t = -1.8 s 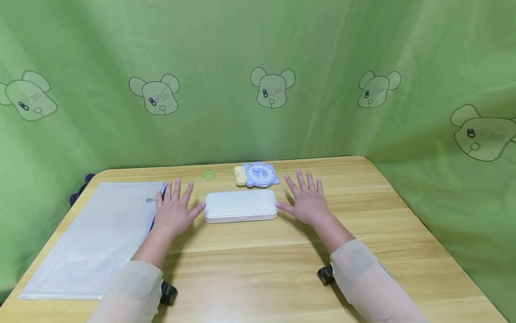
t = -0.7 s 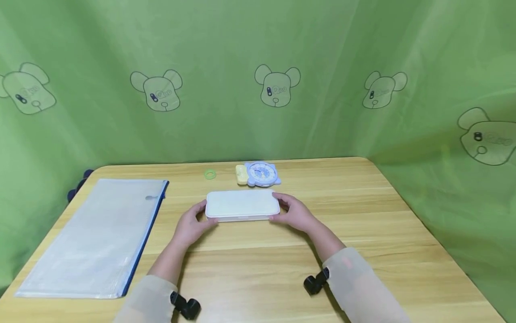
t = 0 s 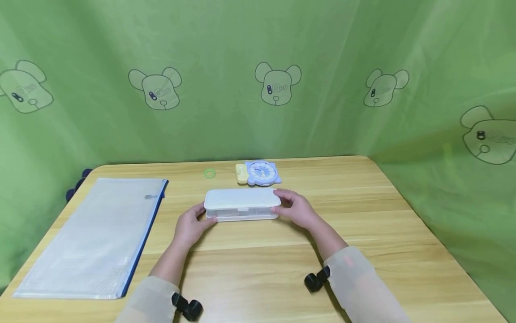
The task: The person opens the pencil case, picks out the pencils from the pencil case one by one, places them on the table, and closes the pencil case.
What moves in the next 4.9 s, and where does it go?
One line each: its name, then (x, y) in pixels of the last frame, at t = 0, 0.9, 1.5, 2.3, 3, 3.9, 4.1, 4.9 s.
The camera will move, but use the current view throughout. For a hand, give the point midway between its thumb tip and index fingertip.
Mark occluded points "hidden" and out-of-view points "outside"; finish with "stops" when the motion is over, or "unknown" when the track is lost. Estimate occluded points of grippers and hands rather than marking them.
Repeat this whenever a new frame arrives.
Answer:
dark blue pencil: hidden hidden hidden hidden hidden (239, 199) (240, 198) (263, 189)
right hand: (285, 199) (287, 167) (285, 164) (290, 171) (275, 197) (276, 195) (276, 195) (301, 190)

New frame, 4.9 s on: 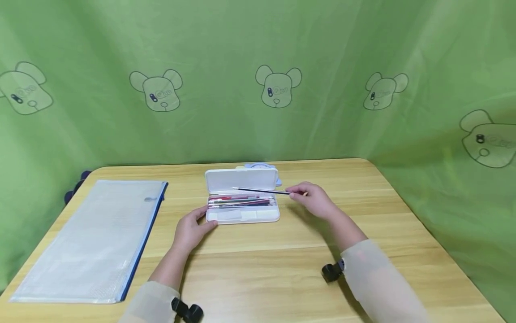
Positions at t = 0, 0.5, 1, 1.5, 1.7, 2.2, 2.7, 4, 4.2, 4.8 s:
dark blue pencil: (264, 191) (315, 189) (351, 193) (353, 196) stops
right hand: (301, 192) (351, 194) (382, 199) (385, 203) (384, 203) (385, 203) (382, 194) (280, 197) stops

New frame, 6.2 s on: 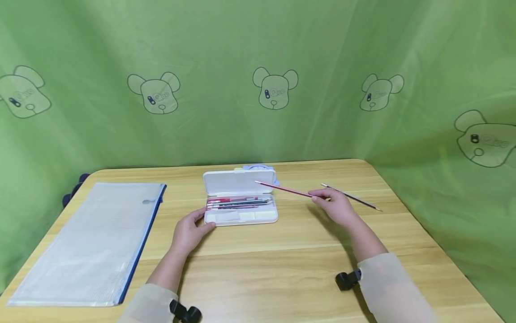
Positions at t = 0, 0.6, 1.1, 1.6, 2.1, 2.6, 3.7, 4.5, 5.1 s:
red pencil: (291, 191) (334, 194) (348, 200) stops
right hand: (323, 194) (368, 200) (381, 206) (379, 208) (378, 208) (372, 199) (281, 196) (274, 199) (280, 199)

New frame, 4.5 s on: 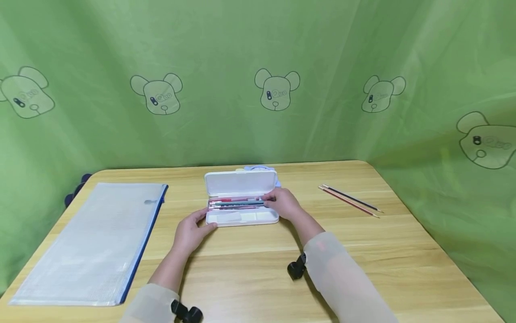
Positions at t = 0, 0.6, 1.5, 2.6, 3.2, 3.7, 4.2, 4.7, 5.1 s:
teal pencil: (241, 203) (245, 197) (308, 197) (344, 206) stops
right hand: (275, 200) (281, 200) (339, 203) (377, 215) (376, 211) (344, 202) (303, 198) (274, 199) (271, 202)

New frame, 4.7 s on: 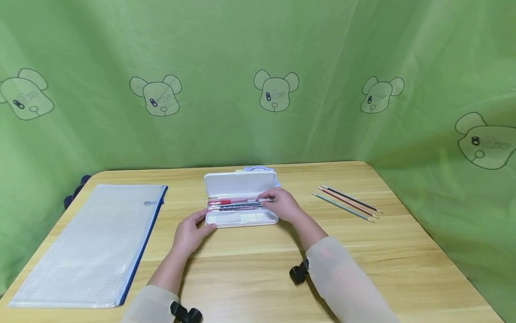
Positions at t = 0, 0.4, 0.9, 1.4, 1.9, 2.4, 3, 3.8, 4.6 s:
dark blue pencil: hidden hidden (241, 206) (242, 203) (248, 198) (276, 201) (327, 209) (337, 214) (337, 213)
right hand: (273, 200) (271, 202) (270, 204) (271, 203) (274, 200) (301, 204) (350, 215) (362, 218) (331, 203)

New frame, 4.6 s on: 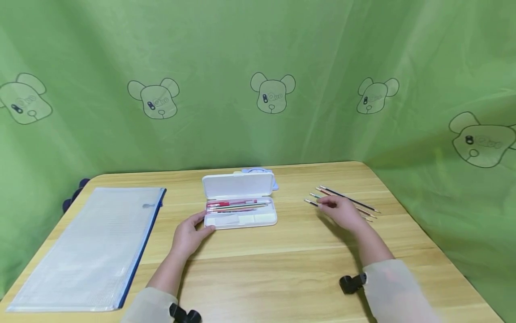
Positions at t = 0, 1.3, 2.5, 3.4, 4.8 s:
teal pencil: hidden (239, 207) (240, 205) (293, 202) (330, 218)
right hand: (329, 203) (274, 202) (275, 203) (324, 206) (362, 226)

